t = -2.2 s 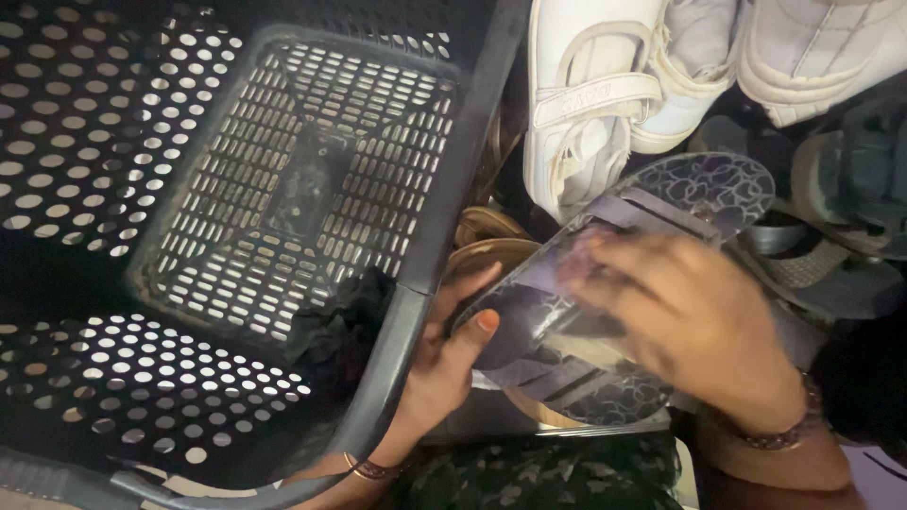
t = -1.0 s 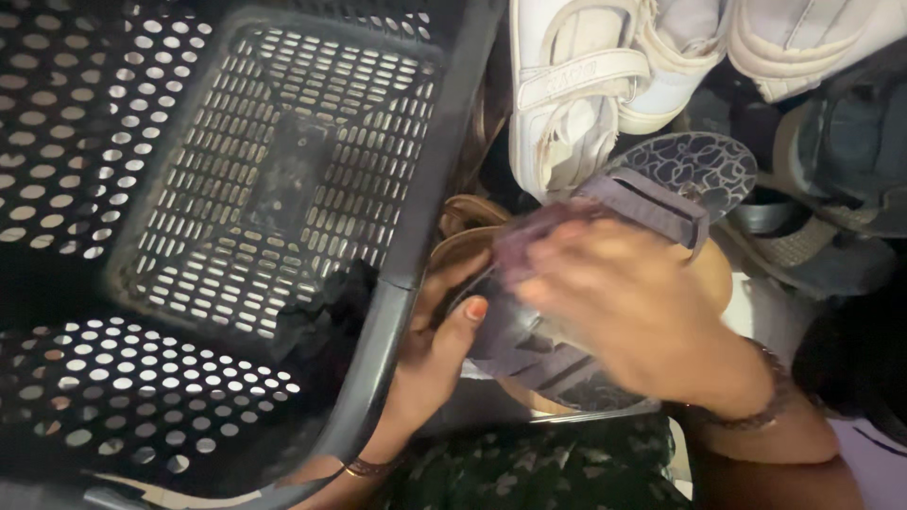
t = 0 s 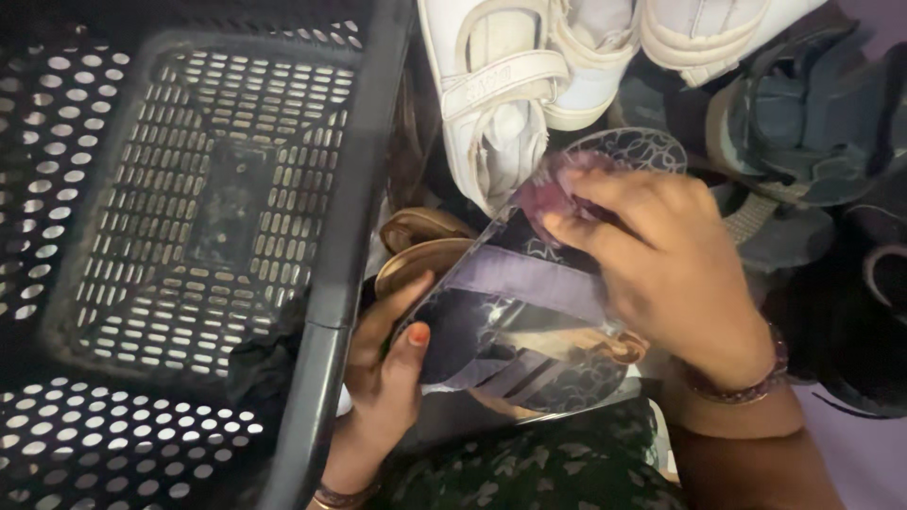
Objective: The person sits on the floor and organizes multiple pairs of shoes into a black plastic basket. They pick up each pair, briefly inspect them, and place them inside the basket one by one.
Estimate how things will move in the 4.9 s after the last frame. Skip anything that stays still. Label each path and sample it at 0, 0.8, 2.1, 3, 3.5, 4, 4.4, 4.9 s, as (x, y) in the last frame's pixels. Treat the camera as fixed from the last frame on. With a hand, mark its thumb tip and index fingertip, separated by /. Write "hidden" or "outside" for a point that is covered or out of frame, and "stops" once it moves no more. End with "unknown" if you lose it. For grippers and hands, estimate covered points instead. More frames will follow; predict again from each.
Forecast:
patterned sandal with purple straps: (536, 264) (528, 255) (528, 260) (586, 241) (582, 256) (576, 259) (556, 245) (513, 185)
maroon wiping cloth: (560, 191) (643, 182) (617, 254) (681, 290) (699, 266) stops
left hand: (419, 328)/(423, 282) (409, 324)/(412, 281) (417, 313)/(426, 275) (505, 313)/(446, 266) (490, 315)/(438, 267) (487, 308)/(429, 260) (475, 292)/(412, 234) (450, 281)/(361, 208)
right hand: (600, 243)/(560, 222) (671, 207)/(652, 193) (594, 348)/(581, 338) (650, 346)/(688, 300) (648, 367)/(678, 319) (639, 353)/(670, 312) (631, 348)/(660, 308) (603, 287)/(619, 242)

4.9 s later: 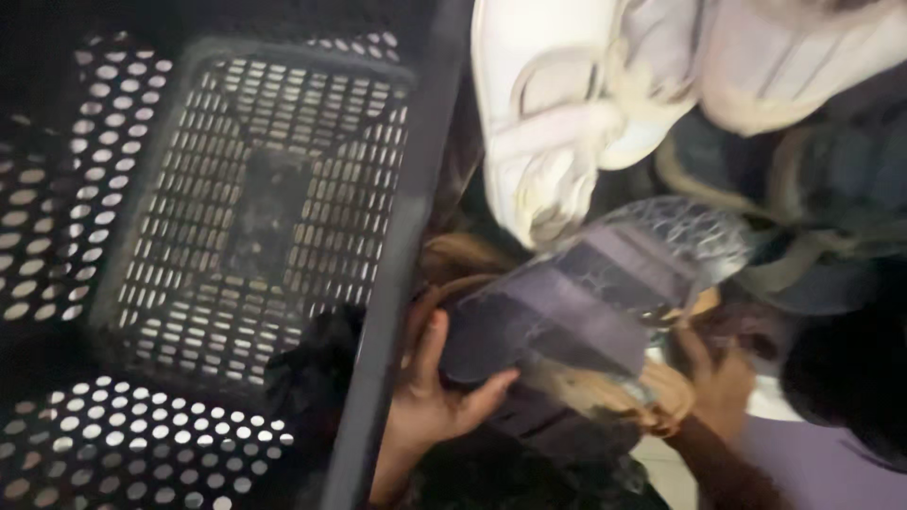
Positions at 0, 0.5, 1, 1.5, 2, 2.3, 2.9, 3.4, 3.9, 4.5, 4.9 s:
patterned sandal with purple straps: (588, 295) (578, 81) (513, 154) (589, 89) hidden outside (185, 157) (467, 193) (142, 137) outside (771, 264)
maroon wiping cloth: (744, 333) (744, 333) (744, 333) (744, 333) (744, 333) (744, 333) (744, 333) (720, 327) (803, 379) (774, 428) (640, 425)
left hand: (510, 373)/(436, 307) (450, 259)/(344, 144) (415, 292)/(411, 137) (396, 503)/(257, 7) unknown
right hand: (654, 362)/(678, 319) (674, 285)/(727, 193) (660, 354)/(680, 298) (712, 356)/(748, 363) (564, 417)/(557, 164) (85, 298)/(279, 103) (334, 364)/(350, 248) (819, 333)/(826, 327) outside outside (789, 354)/(758, 335)

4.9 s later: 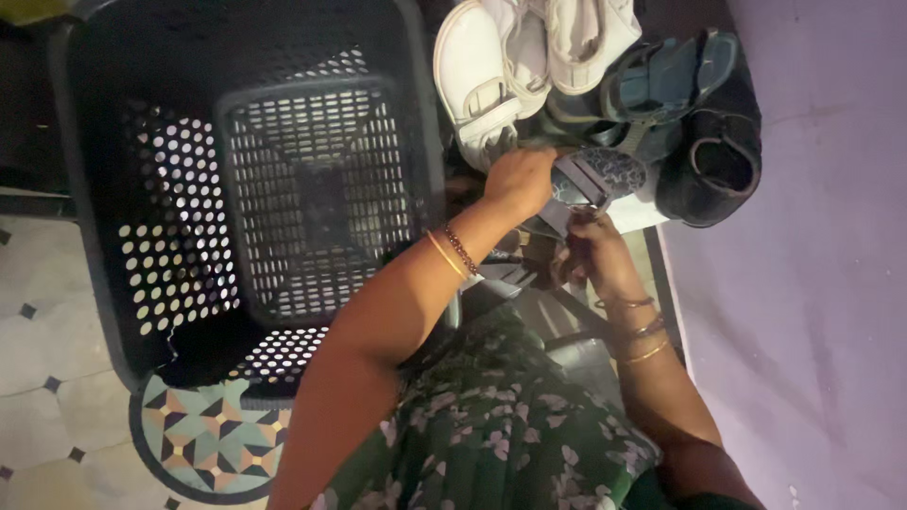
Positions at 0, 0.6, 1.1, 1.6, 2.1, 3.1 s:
patterned sandal with purple straps: (574, 184) (477, 211) stops
maroon wiping cloth: (571, 258) (589, 193) (292, 175) (288, 278) (264, 201) (312, 66)
left hand: (544, 172)/(550, 164) (305, 268)/(301, 255) (176, 350)/(149, 341) (171, 342)/(101, 334) (183, 349)/(123, 332) (174, 350)/(86, 340)
right hand: (579, 224)/(572, 217) (583, 195)/(602, 161) (285, 180)/(271, 171) (286, 274)/(279, 269) (268, 224)/(263, 218) (311, 88)/(306, 81)

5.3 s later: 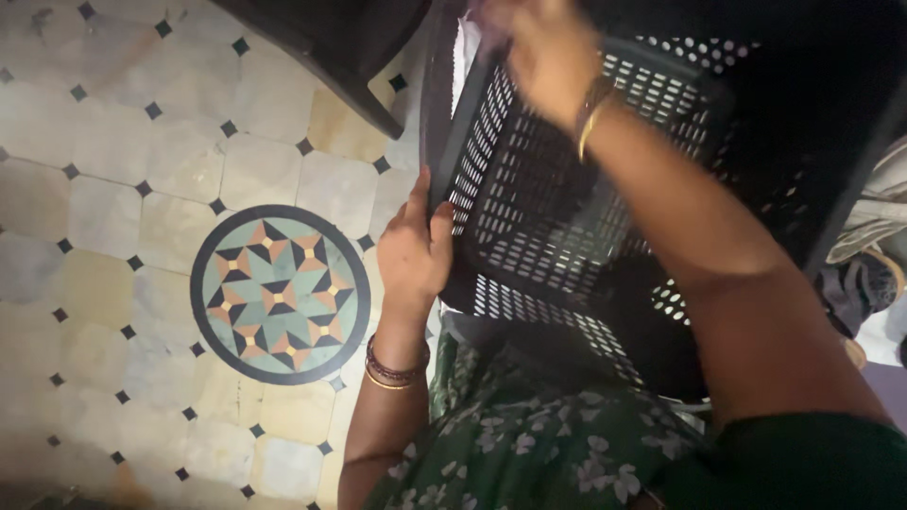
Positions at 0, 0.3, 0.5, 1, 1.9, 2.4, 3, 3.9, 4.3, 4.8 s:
maroon wiping cloth: (489, 21) (460, 72) (440, 219) (535, 170) (662, 105) (538, 115) (559, 261) (551, 133) (530, 172) (503, 162)
left hand: (446, 209)/(421, 173) (436, 200)/(421, 173) (402, 199)/(400, 169) (462, 199)/(417, 160) (469, 207)/(422, 164) (476, 220)/(447, 171) (477, 224)/(440, 177) (476, 229)/(445, 181) stops
right hand: (508, 88)/(481, 62) (490, 109)/(453, 76) (472, 244)/(437, 229) unknown

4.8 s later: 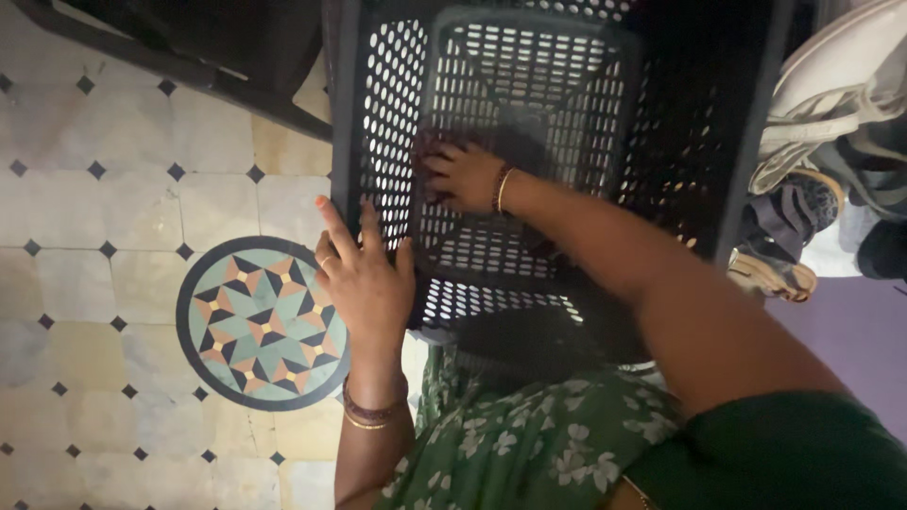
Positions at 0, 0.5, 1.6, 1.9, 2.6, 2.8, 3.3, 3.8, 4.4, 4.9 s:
patterned sandal with purple straps: (782, 215) (782, 215) (782, 215) (782, 215) (782, 215) (782, 215) (792, 211) (807, 216) (887, 270) (873, 178)
maroon wiping cloth: (432, 163) (567, 93) (631, 235) (786, 217) (778, 226) (784, 233) (791, 235) stops
left hand: (405, 243)/(366, 202) (402, 242)/(362, 202) (545, 274)/(551, 223) (632, 284)/(651, 234) (693, 303)/(721, 259) (690, 285)/(710, 239) (687, 266)/(702, 213) (708, 256)/(731, 214) (748, 310)/(777, 230) (694, 214)/(708, 158)
right hand: (452, 193)/(438, 176) (583, 117)/(586, 111) (635, 231)/(652, 226) (794, 254)/(816, 245) (761, 231)/(773, 223) (755, 232)/(767, 225) (703, 253)/(733, 210) (716, 251)/(735, 220) (780, 323)/(798, 305) (744, 278)/(844, 228)

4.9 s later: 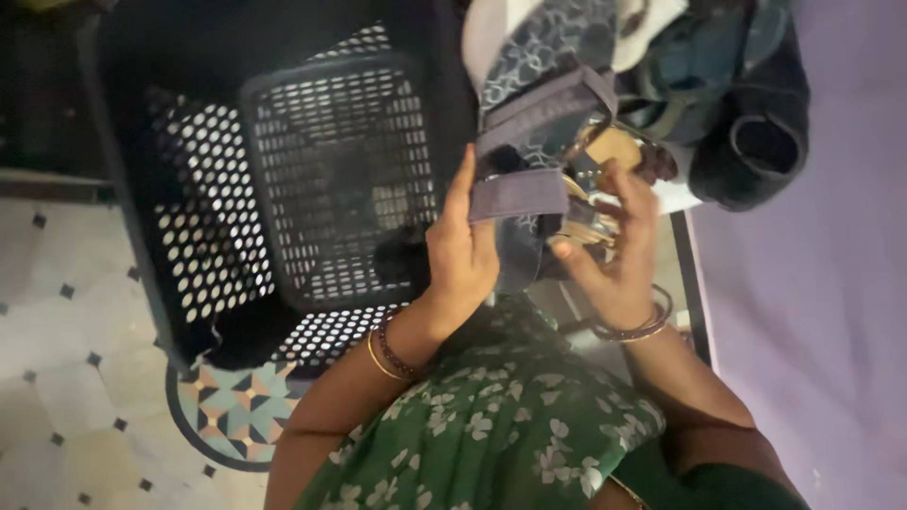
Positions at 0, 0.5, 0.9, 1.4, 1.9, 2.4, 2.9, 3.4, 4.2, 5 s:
patterned sandal with purple straps: (536, 149) (391, 177) (337, 215) (384, 245) (370, 256) (373, 257) (320, 259) (359, 263) (369, 258) (355, 266)
left hand: (486, 205)/(467, 155) (396, 258)/(386, 225) (233, 298)/(202, 278) (251, 288)/(242, 276) (271, 284)/(259, 273) (291, 275)/(280, 260) (352, 285)/(359, 257) (367, 267)/(363, 237) (299, 240)/(301, 219) (296, 298)/(271, 266)
right hand: (554, 247)/(614, 174) (440, 268)/(426, 198) (404, 233)/(388, 204) (433, 245)/(419, 223) (402, 264)/(394, 234) (423, 255)/(419, 231) (432, 257)/(409, 237) (444, 242)/(434, 233) (422, 264)/(420, 243) (385, 282)/(398, 258)

